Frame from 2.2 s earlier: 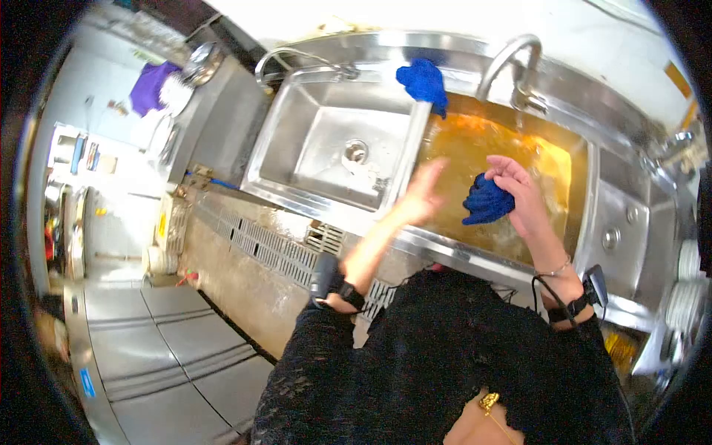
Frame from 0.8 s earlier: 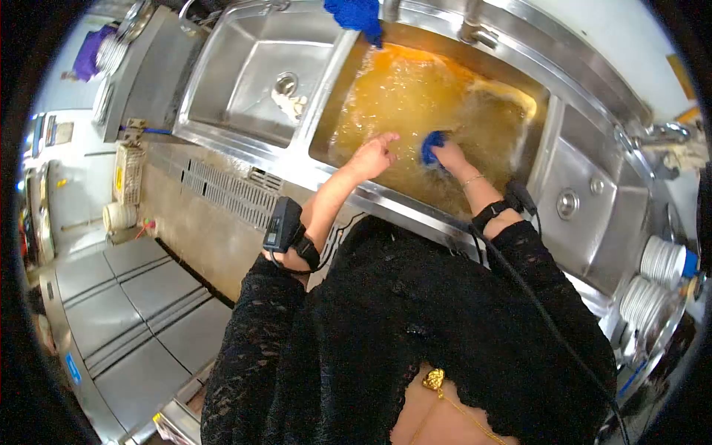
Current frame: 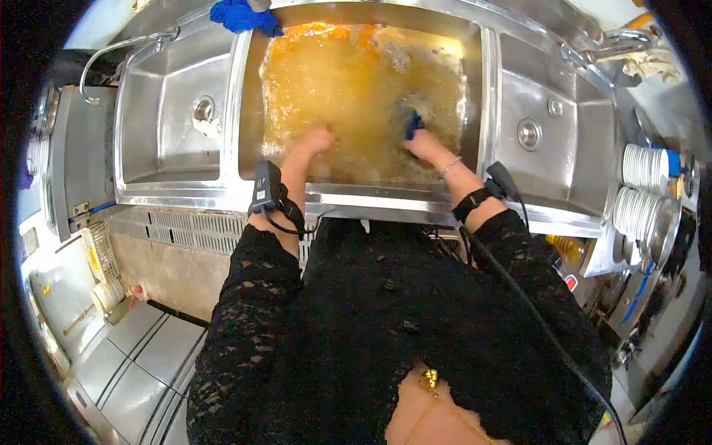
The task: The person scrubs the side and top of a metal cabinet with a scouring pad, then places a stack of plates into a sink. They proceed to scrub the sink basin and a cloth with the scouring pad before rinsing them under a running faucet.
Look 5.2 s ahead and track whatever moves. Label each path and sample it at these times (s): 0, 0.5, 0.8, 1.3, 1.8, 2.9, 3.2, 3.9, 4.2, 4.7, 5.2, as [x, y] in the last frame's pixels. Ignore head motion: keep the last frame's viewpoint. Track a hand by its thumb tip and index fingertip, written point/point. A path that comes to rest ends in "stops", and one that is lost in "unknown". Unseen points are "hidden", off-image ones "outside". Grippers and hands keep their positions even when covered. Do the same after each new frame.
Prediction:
blue cloth: [413, 126] [370, 128] [405, 121] [386, 129] [382, 132] [381, 92] [384, 101] [376, 120] [370, 117] [286, 127] [218, 169]
left hand: [337, 138]/[331, 132] [320, 116]/[322, 113] [390, 131]/[388, 127] [369, 121]/[367, 117] [379, 143]/[381, 132] [367, 87]/[380, 88] [359, 136]/[367, 110] [365, 115]/[368, 101] [364, 125]/[361, 118] [288, 146]/[271, 122] [230, 177]/[197, 172]
right hand: [401, 143]/[412, 141] [403, 121]/[401, 120] [398, 118]/[398, 120] [392, 105]/[377, 105] [360, 139]/[352, 123] [380, 101]/[366, 101] [392, 102]/[386, 100] [371, 130]/[369, 116] [372, 122]/[365, 108] [320, 123]/[310, 100] [306, 119]/[297, 104]

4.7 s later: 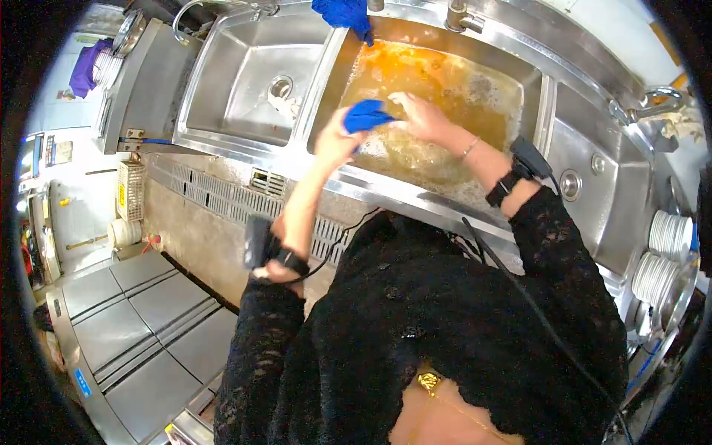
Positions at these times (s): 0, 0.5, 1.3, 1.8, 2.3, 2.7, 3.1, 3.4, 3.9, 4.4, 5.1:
blue cloth: [366, 116] [291, 141] [292, 143] [291, 144] [299, 141] [350, 159] [326, 157] [297, 151] [274, 151] [229, 127] [225, 116]
steel wool scouring pad: [300, 119] [300, 119] [300, 119] [300, 119] [300, 119] [300, 119] [300, 119] [300, 119] [291, 110] [283, 103] [272, 94]
steel wool scouring pad: hidden hidden hidden hidden hidden hidden [444, 167] [398, 136] hidden hidden hidden
left hand: [364, 132]/[354, 107] [299, 147]/[270, 132] [296, 147]/[270, 130] [297, 146]/[272, 129] [301, 152]/[272, 134] [330, 171]/[325, 147] [283, 167]/[287, 145] [257, 159]/[261, 141] [239, 155]/[242, 133] [206, 142]/[200, 124] [169, 200]/[172, 190]
right hand: [396, 120]/[392, 99] [378, 120]/[372, 105] [388, 92]/[391, 82] [358, 125]/[361, 121] [430, 162]/[416, 151] [452, 174]/[450, 162] [445, 162]/[456, 165] [404, 132]/[415, 131] [276, 121]/[276, 113] [314, 140]/[319, 135] [247, 96]/[251, 92]

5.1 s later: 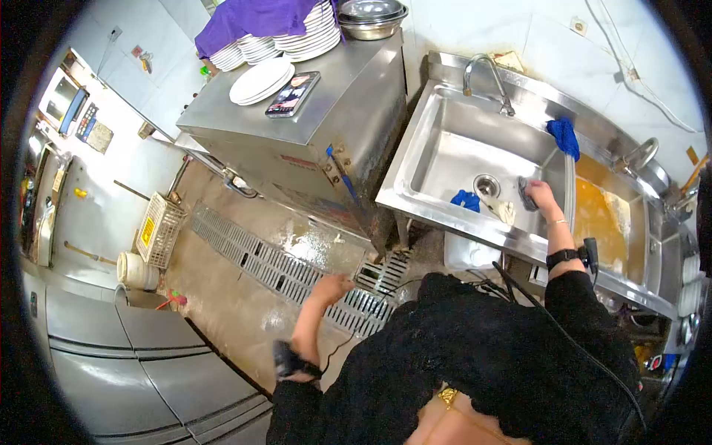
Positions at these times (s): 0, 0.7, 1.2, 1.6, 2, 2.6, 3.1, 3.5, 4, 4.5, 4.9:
steel wool scouring pad: [527, 194] [450, 142] [437, 132] [430, 138] [449, 153] [405, 123] [371, 128] [392, 112] [380, 135] [381, 135] [394, 102]
left hand: [349, 280]/[344, 267] [371, 259]/[378, 262] [299, 236]/[302, 239] [256, 97]/[257, 94] [287, 88]/[287, 86] [333, 124]/[333, 118] [329, 124]/[337, 115] [332, 111]/[333, 107] [302, 73]/[300, 65] [332, 114]/[332, 112] [328, 116]/[330, 113]
right hand: [528, 189]/[528, 187] [448, 133]/[444, 130] [437, 122]/[432, 119] [436, 123]/[426, 124] [455, 140]/[447, 139] [404, 113]/[405, 113] [371, 126]/[377, 118] [393, 109]/[395, 104] [382, 133]/[384, 125] [383, 134]/[383, 127] [400, 103]/[402, 97]

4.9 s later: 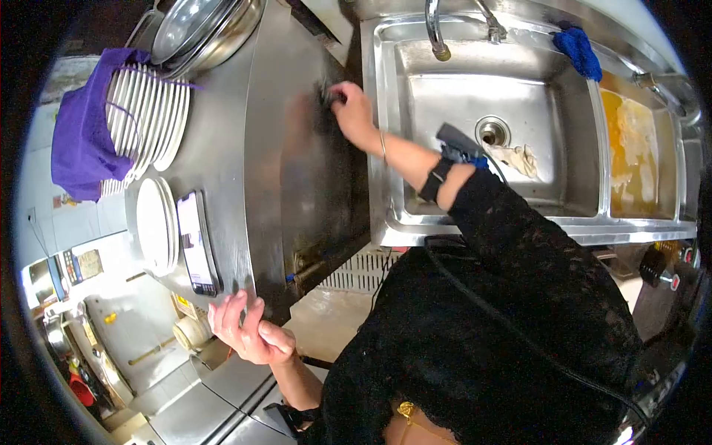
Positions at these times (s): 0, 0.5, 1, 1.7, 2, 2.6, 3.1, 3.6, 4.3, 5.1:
steel wool scouring pad: [328, 97] [333, 64] [333, 83] [322, 66] [313, 157] [304, 192] [331, 168] [338, 103] [337, 175] [336, 217]
right hand: [337, 101]/[335, 89] [337, 67]/[336, 58] [341, 85]/[338, 77] [330, 65]/[329, 55] [331, 158]/[321, 147] [319, 194]/[308, 184] [340, 174]/[336, 160] [345, 114]/[346, 108] [344, 179]/[341, 168] [343, 218]/[336, 208]

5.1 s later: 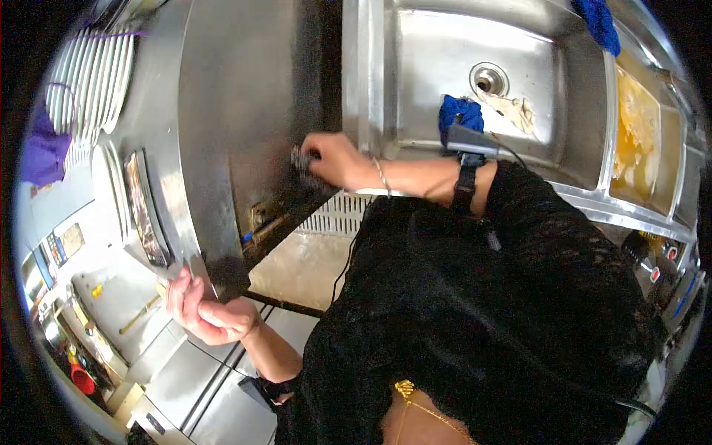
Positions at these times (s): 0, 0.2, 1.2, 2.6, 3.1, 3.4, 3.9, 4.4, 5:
steel wool scouring pad: [304, 162] [265, 103] [256, 203] [229, 167] [226, 126] [255, 257] [220, 190] [259, 100] [298, 116]
left hand: [199, 306]/[191, 279] [197, 306]/[191, 279] [204, 309]/[198, 281] [205, 358]/[196, 339] [208, 328]/[205, 309] [211, 310]/[211, 292] [213, 308]/[211, 291] [211, 308]/[208, 287] [143, 321]/[139, 282]
right hand: [312, 163]/[304, 152] [271, 98]/[270, 83] [264, 205]/[253, 190] [227, 162]/[227, 136] [215, 116]/[216, 90] [259, 255]/[248, 242] [224, 185]/[213, 165] [259, 93]/[260, 74] [303, 119]/[301, 105]

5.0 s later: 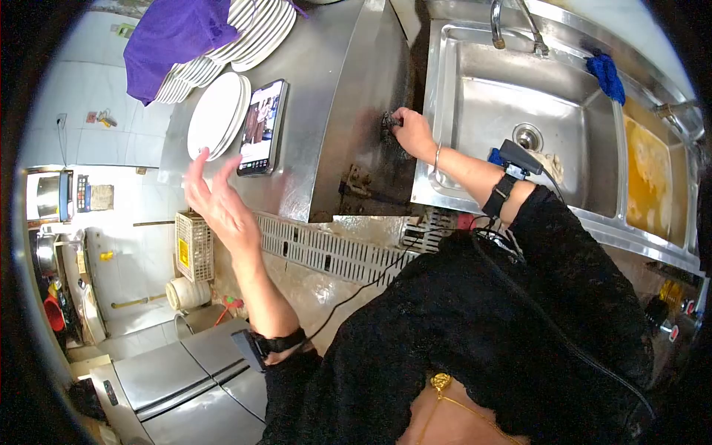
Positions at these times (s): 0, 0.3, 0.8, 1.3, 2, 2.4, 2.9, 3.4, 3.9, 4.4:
steel wool scouring pad: [390, 125] [390, 129] [394, 119] [394, 113] [406, 109] [415, 111] [427, 123] [414, 77] [388, 134] [400, 93]
left hand: [225, 181]/[238, 158] [228, 131]/[233, 116] [335, 189]/[332, 166] [254, 128]/[252, 113] [246, 137]/[249, 145] [244, 144]/[251, 141] [258, 127]/[252, 125] [332, 164]/[330, 154] stops
right hand: [394, 127]/[395, 117] [393, 131]/[395, 121] [392, 124]/[396, 115] [397, 118]/[398, 108] [403, 97]/[407, 92] [414, 99]/[415, 98] [426, 111]/[423, 112] [417, 66]/[422, 65] [391, 146]/[391, 122] [403, 105]/[404, 86]

